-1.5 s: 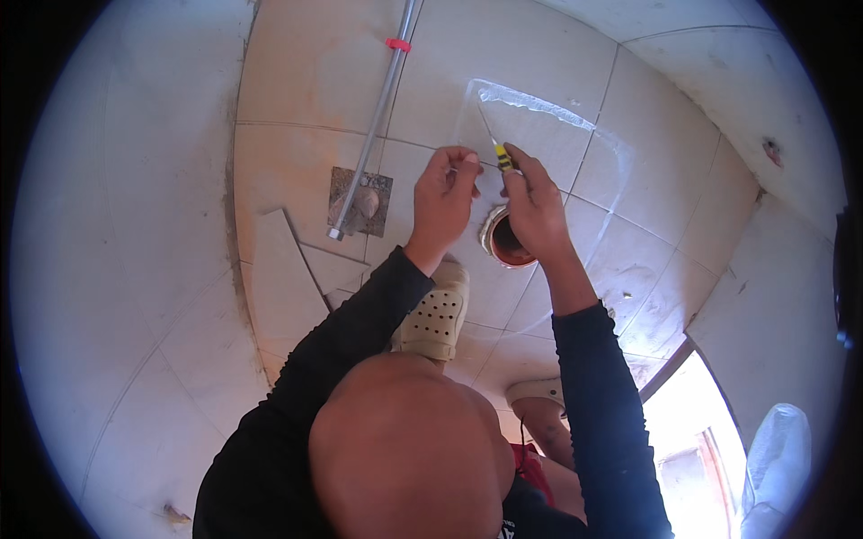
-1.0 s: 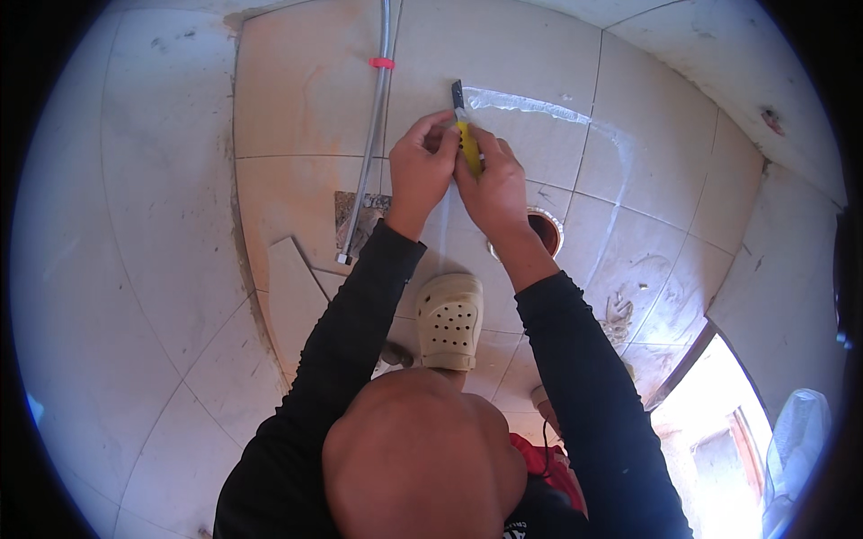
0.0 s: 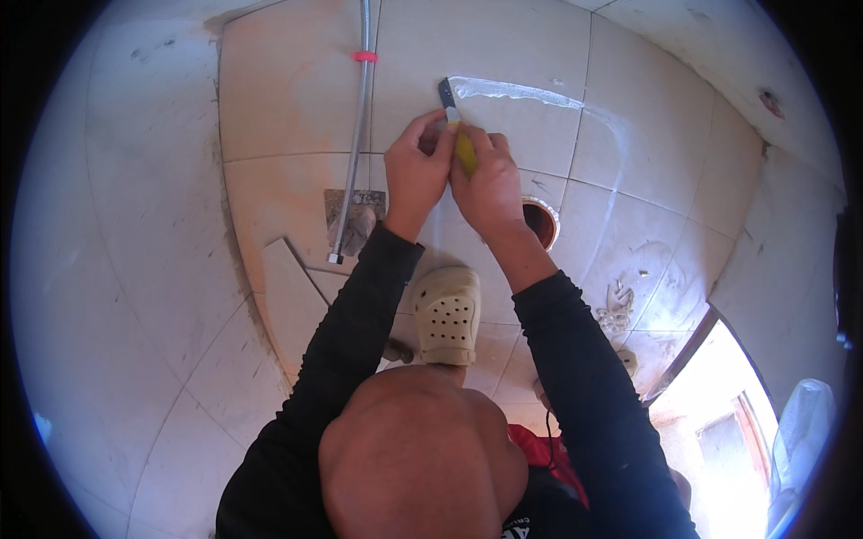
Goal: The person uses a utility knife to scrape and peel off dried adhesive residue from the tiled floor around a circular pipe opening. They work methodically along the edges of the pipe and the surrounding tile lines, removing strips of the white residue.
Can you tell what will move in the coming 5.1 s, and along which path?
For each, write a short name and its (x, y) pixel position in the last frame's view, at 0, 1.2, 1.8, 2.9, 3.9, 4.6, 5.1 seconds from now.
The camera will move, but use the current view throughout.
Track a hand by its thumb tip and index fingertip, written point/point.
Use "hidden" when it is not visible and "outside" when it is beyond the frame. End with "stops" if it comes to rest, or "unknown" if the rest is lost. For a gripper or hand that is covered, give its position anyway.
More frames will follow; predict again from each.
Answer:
yellow utility knife: (457, 129) (480, 125) (484, 120) (494, 126) (517, 136) (545, 142) (562, 150)
left hand: (454, 128)/(446, 115) (476, 122)/(470, 118) (481, 112)/(472, 108) (492, 124)/(481, 114) (513, 128)/(506, 122) (547, 134)/(540, 126) (565, 139)/(557, 131)
right hand: (456, 158)/(465, 127) (485, 150)/(486, 121) (484, 140)/(491, 114) (491, 148)/(500, 120) (512, 154)/(522, 127) (540, 160)/(552, 132) (555, 165)/(567, 140)

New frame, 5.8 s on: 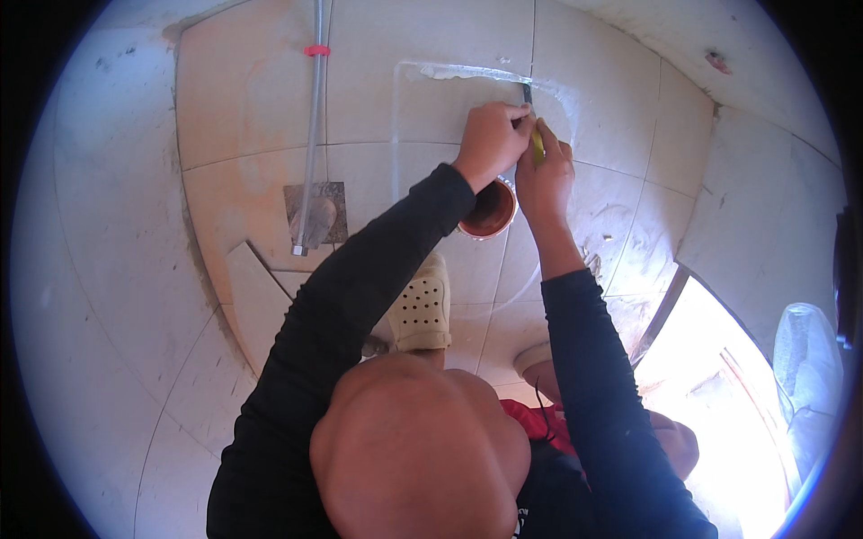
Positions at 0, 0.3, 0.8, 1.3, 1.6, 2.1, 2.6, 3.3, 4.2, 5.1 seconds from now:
yellow utility knife: (533, 127) (495, 141) (413, 104) (419, 104) (426, 107) (467, 109) (499, 113) (531, 122) (555, 137) (533, 158)
strip of white dried adhesive: (469, 71) (469, 71) (469, 71) (469, 71) (469, 71) (469, 71) (469, 71) (469, 71) (537, 97) (515, 74)
left hand: (535, 118)/(529, 105) (496, 146)/(488, 128) (408, 107)/(399, 94) (416, 104)/(409, 95) (424, 102)/(415, 92) (466, 101)/(458, 92) (499, 104)/(495, 99) (531, 116)/(526, 106) (528, 84)/(522, 75) (496, 59)/(493, 59)
right hand: (528, 139)/(539, 120) (494, 164)/(504, 143) (416, 127)/(419, 98) (413, 128)/(423, 101) (419, 131)/(431, 101) (454, 128)/(469, 101) (485, 129)/(501, 105) (519, 136)/(536, 115) (553, 154)/(563, 139) (539, 178)/(545, 161)

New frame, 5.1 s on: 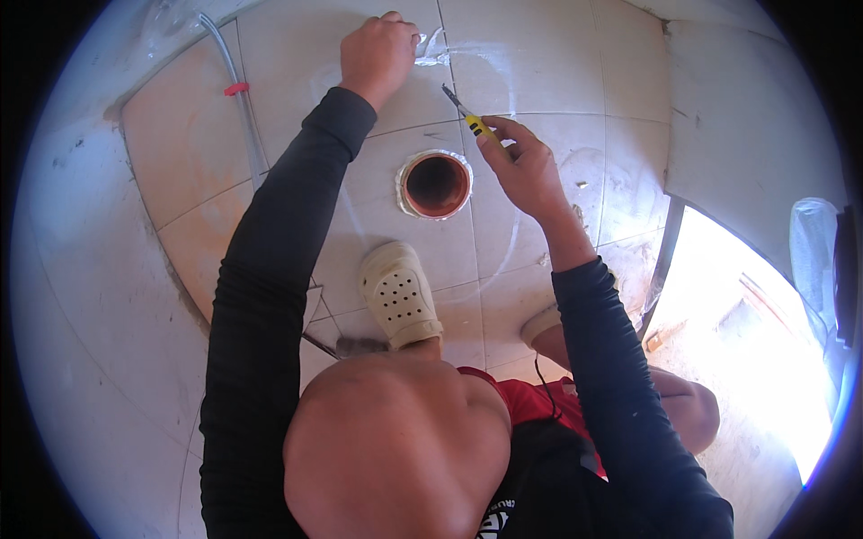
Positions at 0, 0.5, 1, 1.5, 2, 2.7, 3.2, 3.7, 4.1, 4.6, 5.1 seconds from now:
yellow utility knife: (475, 124) (581, 152) (598, 159) (522, 134) (488, 99) (480, 102) (487, 96) (485, 108) stops
strip of white dried adhesive: (429, 47) (512, 105) (535, 243) hidden hidden hidden hidden hidden hidden hidden hidden
left hand: (412, 39)/(410, 40) (502, 104)/(497, 97) (532, 248)/(527, 241) (424, 57)/(418, 52) (430, 36)/(422, 35) (450, 73)/(440, 71) (464, 88)/(455, 83) (487, 104)/(480, 99) (489, 99)/(482, 91) (488, 115)/(482, 100) (488, 105)/(481, 98)
right hand: (485, 142)/(490, 123) (582, 164)/(586, 151) (601, 173)/(605, 163) (527, 151)/(532, 134) (486, 115)/(497, 97) (477, 123)/(488, 99) (481, 111)/(492, 93) (477, 122)/(486, 97) (477, 118)/(488, 96) (480, 129)/(488, 99) (470, 124)/(485, 101)

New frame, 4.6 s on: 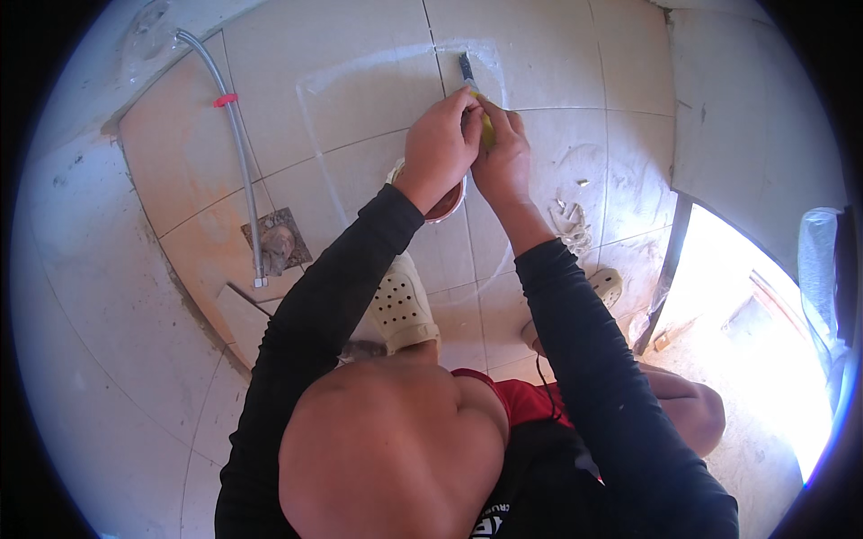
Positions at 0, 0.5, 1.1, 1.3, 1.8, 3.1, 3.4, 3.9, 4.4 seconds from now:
yellow utility knife: (479, 105) (480, 108) (498, 112) (480, 109) (480, 102) (450, 81) (505, 125) (603, 262) (604, 265)
left hand: (480, 113)/(473, 98) (480, 102)/(474, 95) (496, 114)/(492, 104) (481, 116)/(474, 104) (480, 96)/(472, 88) (433, 69)/(428, 71) (451, 85)/(460, 94) (580, 235)/(571, 226) (563, 217)/(558, 215)
right hand: (473, 127)/(481, 96) (463, 122)/(479, 98) (479, 126)/(496, 107) (473, 130)/(484, 101) (468, 113)/(480, 87) (448, 102)/(466, 76) (506, 152)/(523, 121) (606, 283)/(614, 259) (611, 287)/(616, 262)

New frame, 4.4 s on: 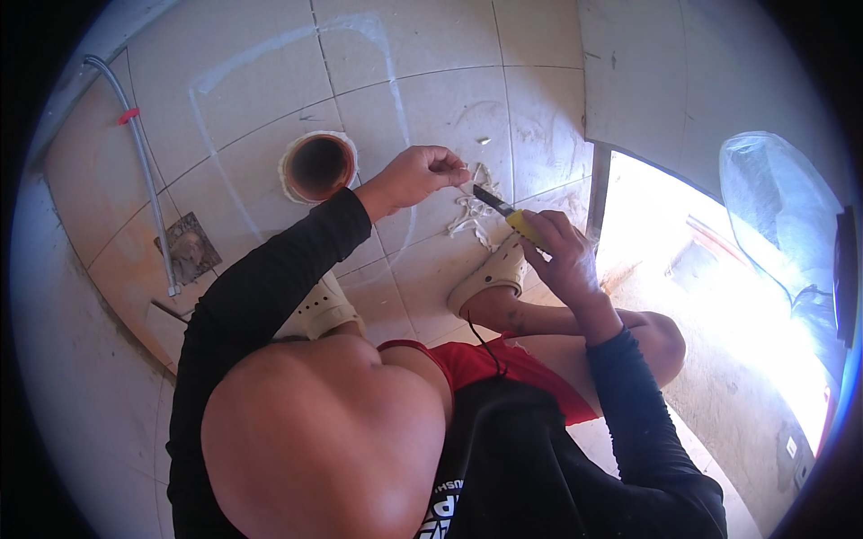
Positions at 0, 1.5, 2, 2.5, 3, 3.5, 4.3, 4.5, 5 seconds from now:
yellow utility knife: (516, 220) (529, 197) (525, 191) (450, 124) (420, 78) (375, 39) (345, 75) (360, 64) (346, 73)
left hand: (466, 177)/(462, 177) (465, 180)/(458, 187) (471, 233)/(467, 218) (472, 297)/(505, 268) (457, 298)/(470, 291) (465, 279)/(463, 272) (456, 278)/(460, 269) (456, 274)/(459, 265) (452, 270)/(446, 267)
right hand: (527, 242)/(529, 215) (534, 219)/(540, 193) (531, 213)/(537, 187) (456, 144)/(462, 118) (402, 95)/(418, 81) (344, 52)/(365, 38) (342, 91)/(357, 73) (350, 83)/(367, 64) (345, 90)/(361, 70)

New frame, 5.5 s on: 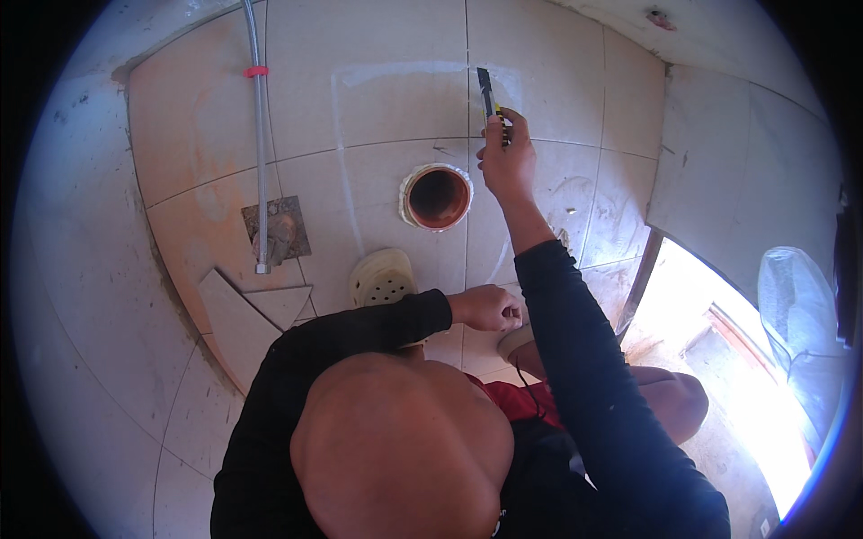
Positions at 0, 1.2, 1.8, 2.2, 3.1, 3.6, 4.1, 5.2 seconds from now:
yellow utility knife: (494, 115) (476, 112) (470, 113) (473, 115) (470, 111) (532, 129) (559, 187) (513, 126)
left hand: (518, 327)/(510, 319) (513, 331)/(509, 326) (513, 327)/(509, 321) (512, 325)/(503, 323) (506, 321)/(500, 314) (499, 259)/(494, 252) (458, 68)/(454, 67) (526, 272)/(514, 258)
right hand: (493, 120)/(497, 115) (478, 121)/(484, 106) (469, 123)/(476, 108) (472, 127)/(479, 108) (465, 122)/(475, 107) (526, 139)/(541, 129) (554, 197)/(566, 189) (516, 135)/(510, 125)

